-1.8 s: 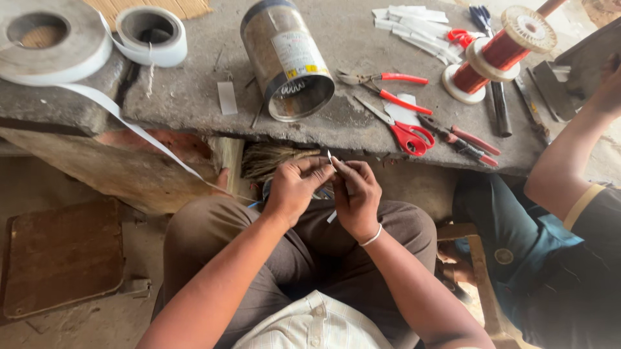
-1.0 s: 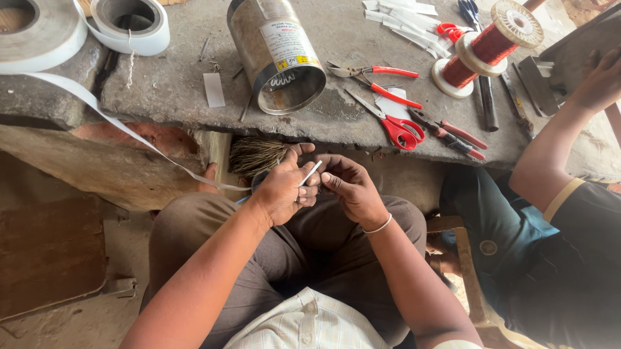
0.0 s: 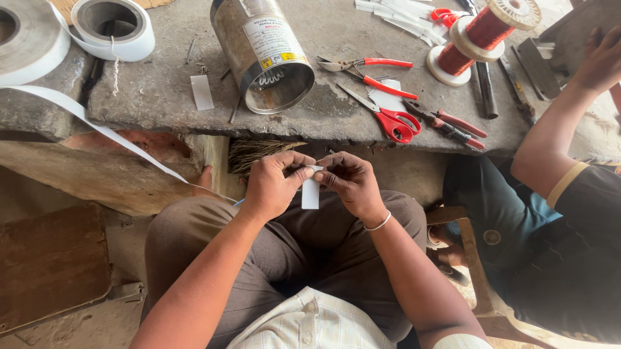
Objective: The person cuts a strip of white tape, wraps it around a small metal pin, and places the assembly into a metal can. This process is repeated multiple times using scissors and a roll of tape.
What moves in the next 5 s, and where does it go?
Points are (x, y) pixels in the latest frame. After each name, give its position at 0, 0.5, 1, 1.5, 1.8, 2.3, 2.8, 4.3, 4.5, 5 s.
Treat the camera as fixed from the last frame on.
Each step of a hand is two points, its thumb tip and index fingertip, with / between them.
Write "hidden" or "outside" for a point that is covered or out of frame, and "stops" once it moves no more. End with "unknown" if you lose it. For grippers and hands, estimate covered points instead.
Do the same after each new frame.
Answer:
white tape strip: (310, 189) (314, 186) (315, 188) (315, 186) (310, 185) (314, 183) (313, 185) (336, 185) (321, 184) (316, 175)
left hand: (313, 169)/(313, 161) (316, 168)/(314, 158) (319, 168)/(319, 162) (318, 168)/(314, 162) (316, 166)/(314, 164) (311, 166)/(316, 165) (312, 169)/(316, 166) (302, 166)/(299, 163) (322, 171)/(322, 167) (316, 169)/(313, 164)
right hand: (320, 174)/(320, 167) (323, 173)/(322, 161) (325, 172)/(323, 166) (325, 169)/(324, 164) (322, 170)/(320, 166) (327, 168)/(321, 167) (326, 171)/(323, 170) (340, 170)/(339, 167) (329, 166)/(329, 164) (321, 171)/(323, 169)

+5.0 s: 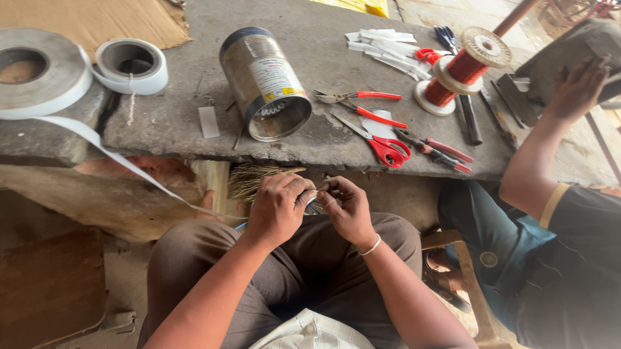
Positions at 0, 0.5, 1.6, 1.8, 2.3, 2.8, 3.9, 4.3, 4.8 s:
white tape strip: (313, 197) (313, 202) (314, 199) (313, 203) (319, 201) (334, 202) (310, 199) (312, 203) (319, 193)
left hand: (314, 191)/(311, 186) (311, 191)/(312, 189) (311, 194)/(307, 189) (310, 195)/(305, 191) (290, 192)/(283, 187) (314, 193)/(310, 190) (312, 192)/(306, 190) (308, 198)/(304, 188) (297, 185)/(296, 186)
right hand: (319, 194)/(320, 191) (317, 196)/(318, 195) (320, 196)/(320, 189) (319, 198)/(317, 191) (327, 191)/(329, 187) (322, 193)/(321, 187) (315, 192)/(317, 190) (315, 199)/(313, 192) (331, 193)/(334, 187)

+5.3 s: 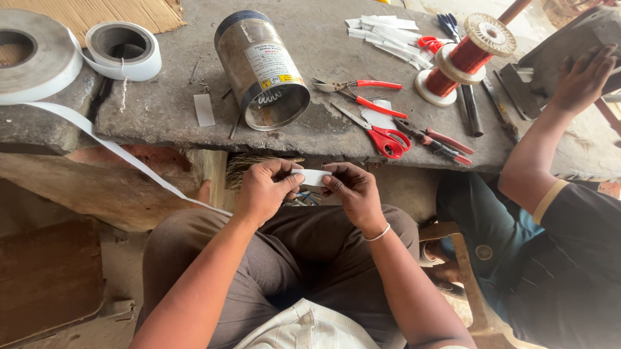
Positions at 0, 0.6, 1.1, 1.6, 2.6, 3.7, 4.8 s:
white tape strip: (311, 177) (306, 186) (302, 186) (281, 175) hidden hidden (285, 99)
left hand: (301, 176)/(301, 170) (297, 176)/(299, 169) (304, 180)/(299, 171) (280, 162)/(278, 160) (237, 126)/(232, 122) (231, 128)/(226, 120) (240, 137)/(236, 132)
right hand: (326, 178)/(323, 169) (304, 196)/(304, 175) (303, 197)/(307, 180) (285, 196)/(280, 180) (291, 113)/(281, 97) (288, 115)/(278, 104) (281, 114)/(286, 109)

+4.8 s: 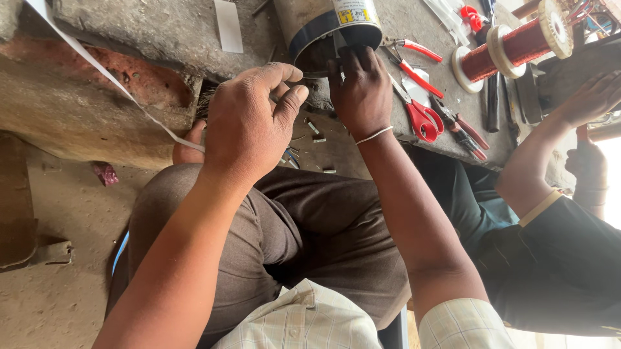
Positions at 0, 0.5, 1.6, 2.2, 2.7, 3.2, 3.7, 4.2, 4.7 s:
left hand: (307, 87)/(299, 78) (310, 94)/(301, 86) (127, 164)/(125, 149) (115, 266)/(90, 262) (110, 260)/(91, 257) (280, 159)/(279, 139) (269, 165)/(272, 140) stops
right hand: (334, 61)/(341, 56) (337, 50)/(341, 46) (443, 195)/(429, 196) (398, 198)/(395, 196) (402, 192)/(400, 182) (354, 66)/(398, 18) (342, 46)/(375, 3) (347, 37)/(370, 7) (346, 34)/(370, 6)

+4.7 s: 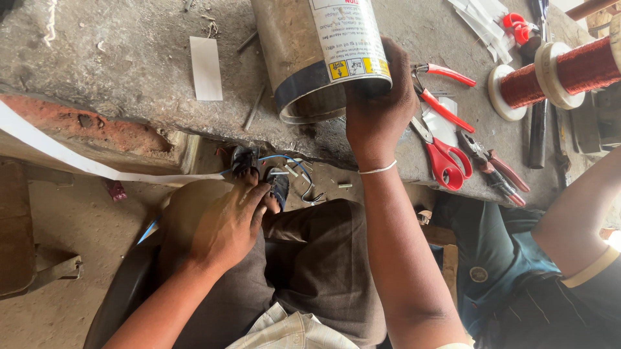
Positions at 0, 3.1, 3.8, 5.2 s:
left hand: (261, 210)/(263, 184) (150, 316)/(127, 298) (303, 261)/(324, 236) (284, 241)/(309, 227)
right hand: (351, 72)/(379, 41) (404, 210)/(417, 206) (457, 140)/(472, 128) (434, 143)/(449, 126)

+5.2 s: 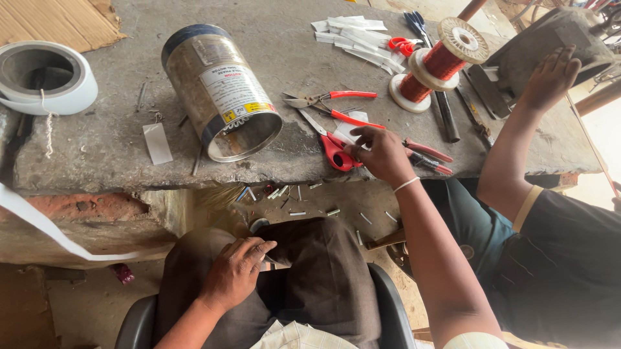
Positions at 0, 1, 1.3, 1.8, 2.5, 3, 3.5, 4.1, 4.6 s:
flat white tape strip: (157, 143) (157, 143) (157, 143) (158, 149) (255, 227) (251, 231) (253, 234) (253, 232) (252, 229)
wide white tape piece: (347, 139) (349, 210) (325, 249) (322, 244) (272, 224) (259, 229) (260, 231) (260, 229) (258, 225)
left hand: (258, 260)/(273, 240) (190, 190)/(156, 157) (169, 142)/(123, 111) (165, 157)/(156, 147) (251, 229)/(252, 227) (243, 226)/(242, 212) stops
right hand: (351, 146)/(359, 131) (354, 211)/(355, 208) (324, 247)/(327, 241) (324, 243)/(318, 240) (273, 225)/(267, 222) (254, 244)/(253, 232) (258, 245)/(255, 236) (258, 245)/(255, 234) (262, 242)/(259, 235)

